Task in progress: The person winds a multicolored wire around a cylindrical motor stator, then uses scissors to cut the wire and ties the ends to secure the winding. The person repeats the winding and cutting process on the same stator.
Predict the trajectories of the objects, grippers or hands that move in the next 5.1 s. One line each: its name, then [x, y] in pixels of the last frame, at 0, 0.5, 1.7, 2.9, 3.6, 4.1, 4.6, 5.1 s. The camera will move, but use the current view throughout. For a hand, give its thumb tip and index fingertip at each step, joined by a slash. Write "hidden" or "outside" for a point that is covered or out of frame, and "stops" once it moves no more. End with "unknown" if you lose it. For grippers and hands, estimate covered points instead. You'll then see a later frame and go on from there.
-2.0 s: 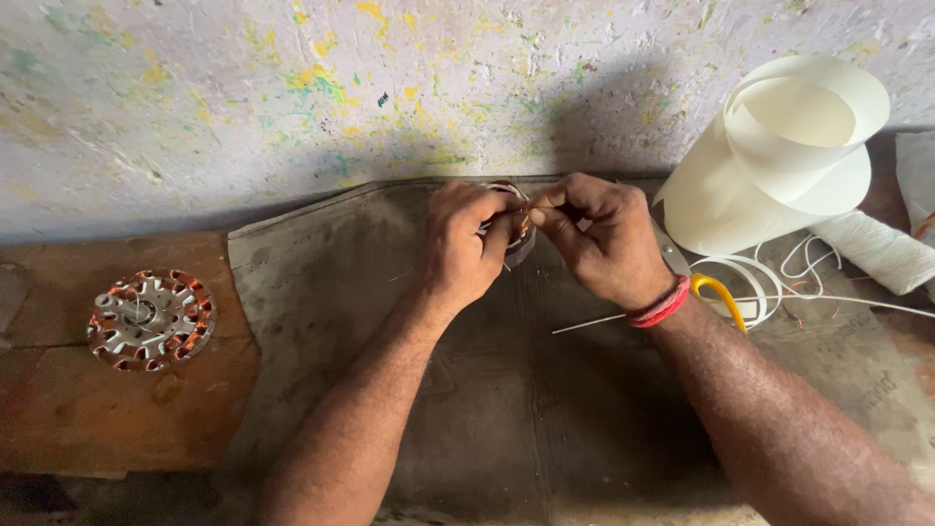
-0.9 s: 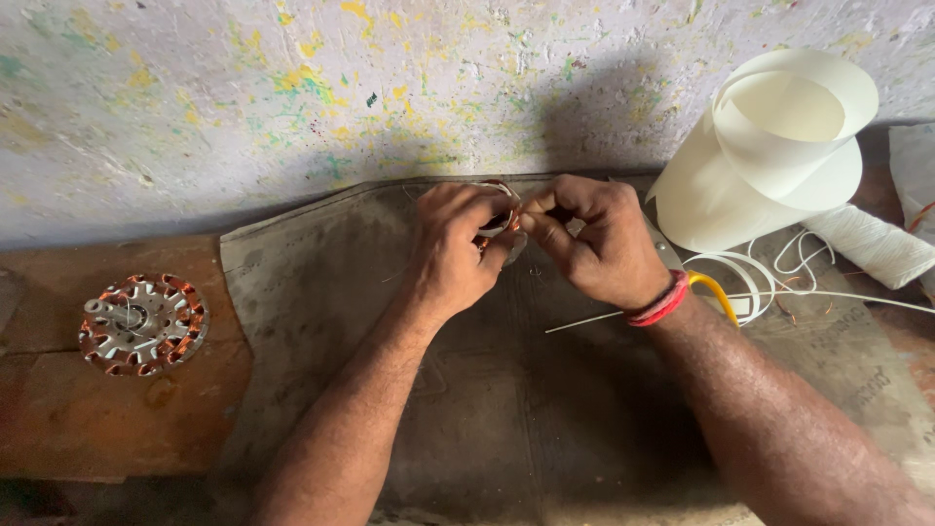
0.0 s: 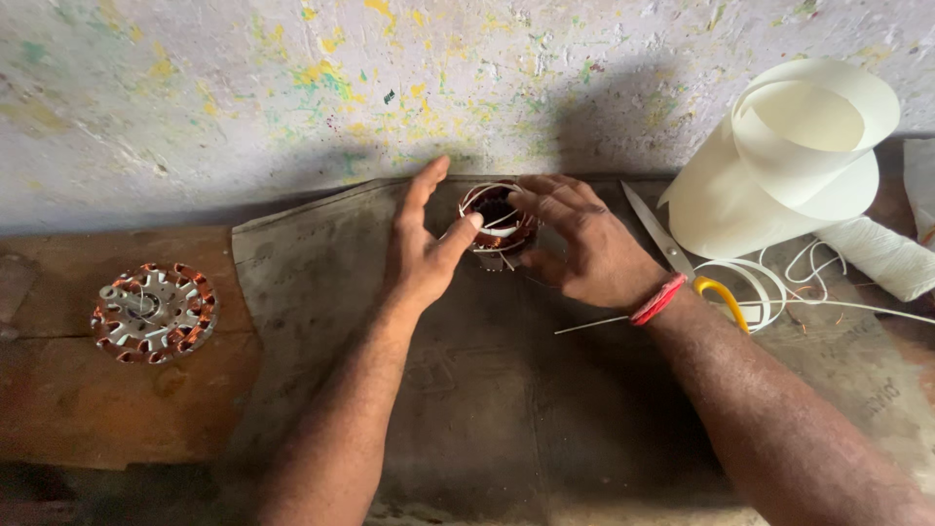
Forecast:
left hand: [475, 222]/[444, 162] [485, 232]/[441, 159] [483, 226]/[444, 164] [484, 228]/[484, 224] [486, 232]/[484, 226] [485, 227]/[468, 191] [487, 228]/[462, 178] [486, 230]/[471, 188]
right hand: [530, 265]/[516, 198] [524, 261]/[522, 220] [515, 262]/[503, 203] [513, 255]/[512, 223] [505, 237]/[512, 232] [506, 236]/[512, 225] [505, 235]/[523, 178] [505, 238]/[515, 183]

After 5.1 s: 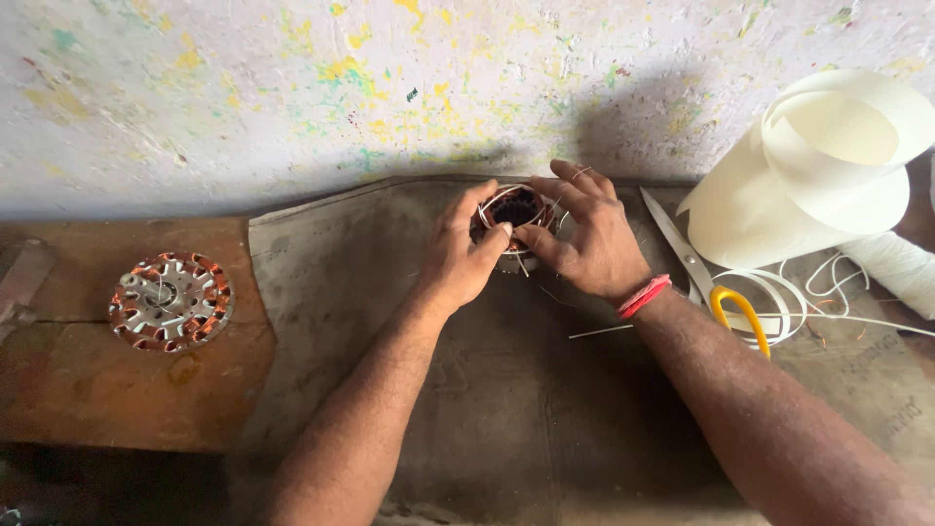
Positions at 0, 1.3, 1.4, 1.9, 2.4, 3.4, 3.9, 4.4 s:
left hand: [504, 228]/[489, 185] [508, 223]/[494, 184] [508, 220]/[492, 182] [506, 220]/[495, 181] [505, 217]/[494, 181] [417, 180]/[416, 149] [432, 167]/[428, 169] [436, 172]/[432, 173]
right hand: [523, 237]/[535, 181] [526, 232]/[533, 185] [526, 230]/[533, 182] [526, 231]/[532, 183] [526, 229]/[532, 184] [595, 199]/[606, 134] [595, 199]/[589, 140] [580, 210]/[578, 151]

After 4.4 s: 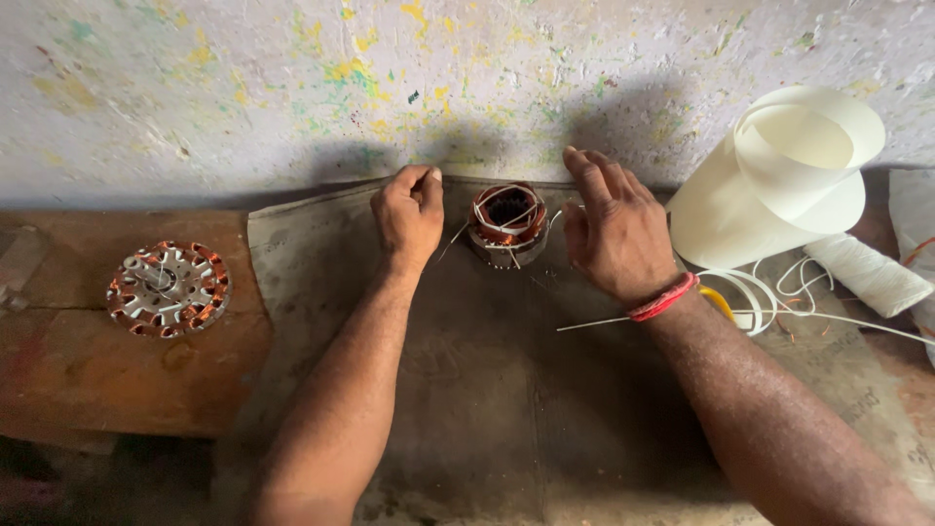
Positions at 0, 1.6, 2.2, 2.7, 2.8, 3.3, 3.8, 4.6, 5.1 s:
red, black and white wire coil: hidden hidden outside hidden hidden hidden [541, 334] [546, 327] [554, 326]
yellow and red twisted wire: hidden hidden outside hidden hidden hidden [563, 339] [586, 358] [583, 363]
left hand: [435, 171]/[431, 172] [394, 199]/[397, 204] [396, 198]/[398, 202] [399, 198]/[400, 201] [400, 197]/[401, 202] [402, 198]/[404, 203] [384, 193]/[386, 198] [505, 251]/[498, 239] [514, 280]/[527, 272]
right hand: [571, 206]/[571, 151] [589, 212]/[583, 167] [846, 179]/[878, 128] [859, 142]/[892, 107] [828, 156]/[862, 118] [644, 311]/[628, 246] [590, 373]/[588, 333] [624, 248]/[620, 229] [585, 267]/[576, 247]

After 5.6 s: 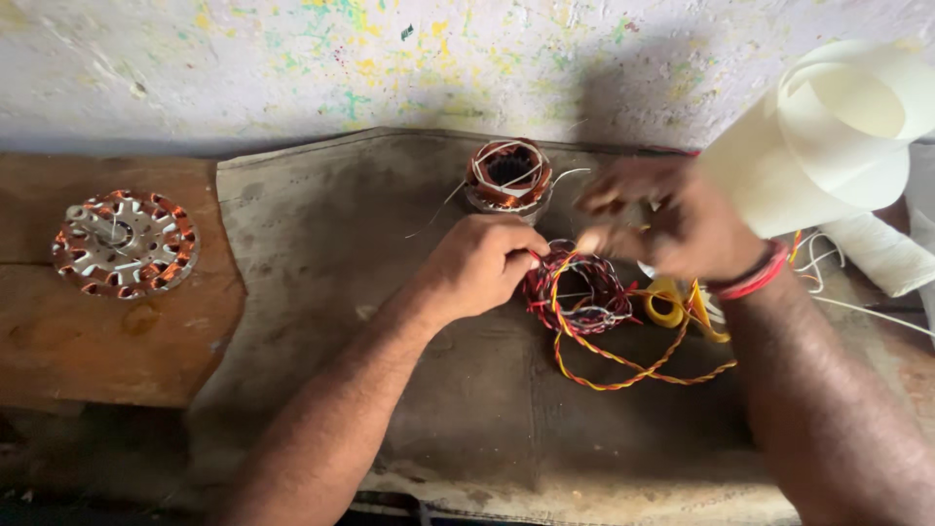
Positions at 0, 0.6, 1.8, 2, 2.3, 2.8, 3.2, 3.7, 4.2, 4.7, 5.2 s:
red, black and white wire coil: [576, 292] [603, 265] [596, 253] [605, 242] [674, 217] [609, 282] [592, 284] stops
yellow and red twisted wire: [621, 361] [655, 367] stops
left hand: [537, 258]/[542, 248] [578, 274]/[576, 234] [594, 233]/[562, 241] [587, 229]/[562, 234] [520, 199]/[511, 192] [491, 211]/[482, 202] [545, 234]/[543, 235] [544, 248]/[544, 236] [537, 230]/[535, 216] [534, 237]/[537, 235] [536, 250]/[546, 251]
right hand: [591, 243]/[591, 214] [613, 223]/[597, 217] [583, 285]/[565, 214] [604, 252]/[599, 210] [689, 178]/[677, 175] [645, 221]/[643, 197] [578, 240]/[569, 212] [579, 245]/[581, 245] [570, 249]/[573, 252] [647, 166]/[649, 180] [679, 286]/[705, 257]

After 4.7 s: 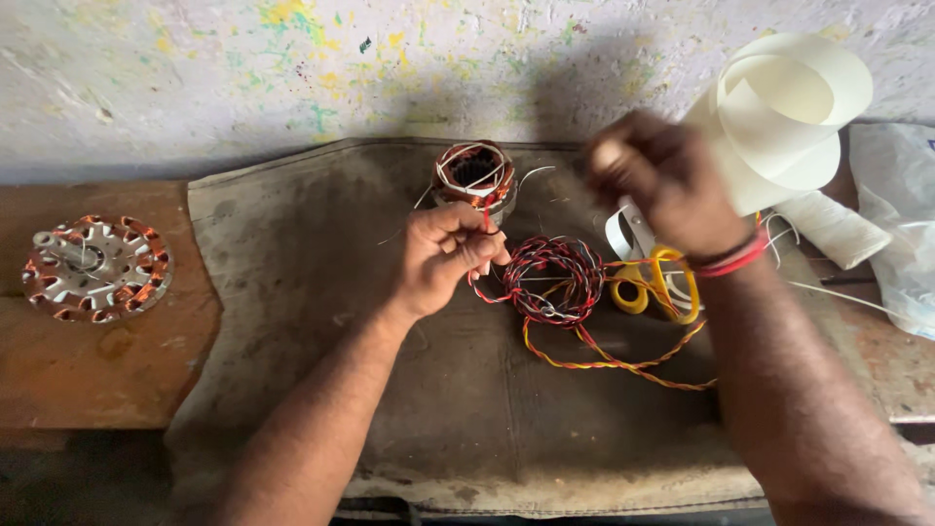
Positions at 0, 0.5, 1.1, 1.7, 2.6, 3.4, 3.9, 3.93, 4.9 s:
red, black and white wire coil: [554, 279] [554, 283] [551, 285] [547, 292] [546, 294] [518, 284] [521, 291] [521, 291] [504, 278]
yellow and red twisted wire: [617, 364] [617, 364] [605, 390] [572, 378] stops
yellow-handled scissors: [650, 259] [650, 259] [650, 259] [639, 243] [692, 262] [525, 250] [533, 257] [532, 257] [549, 267]
left hand: [496, 243]/[498, 240] [499, 255]/[509, 255] [487, 228]/[493, 226] [481, 221]/[485, 216] [443, 204]/[451, 207] [421, 190]/[418, 184] [434, 197]/[433, 197] [434, 198]/[432, 200] [465, 207]/[431, 222]
right hand: [595, 167]/[600, 181] [641, 280]/[663, 250] [663, 330]/[655, 324] [627, 295]/[652, 267] [698, 303]/[709, 224] [566, 306]/[538, 235] [572, 315]/[546, 252] [570, 316]/[545, 255] [596, 317]/[566, 266]

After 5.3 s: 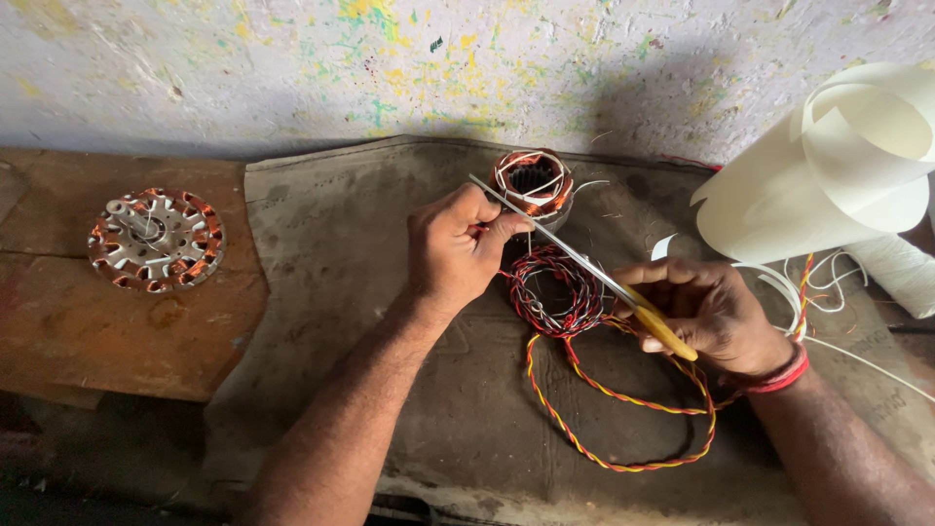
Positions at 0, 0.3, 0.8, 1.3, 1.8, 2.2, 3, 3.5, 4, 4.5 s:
yellow-handled scissors: [606, 282] [724, 205] [671, 220] [677, 231] [676, 241] stops
left hand: [527, 211]/[492, 228] [525, 203]/[501, 211] [496, 197]/[498, 190] [498, 204]/[495, 181] [518, 230]/[530, 217] [532, 241]/[545, 196] [538, 251]/[549, 213] [547, 264]/[556, 232] [559, 302]/[566, 251] [552, 302]/[573, 251]
right hand: [646, 340]/[621, 282] [714, 268]/[720, 212] [678, 276]/[677, 212] [659, 279]/[688, 248] [658, 266]/[663, 245] [566, 244]/[562, 232] [596, 246]/[608, 223] [579, 266]/[576, 254] [614, 230]/[617, 218] [610, 342]/[600, 297]

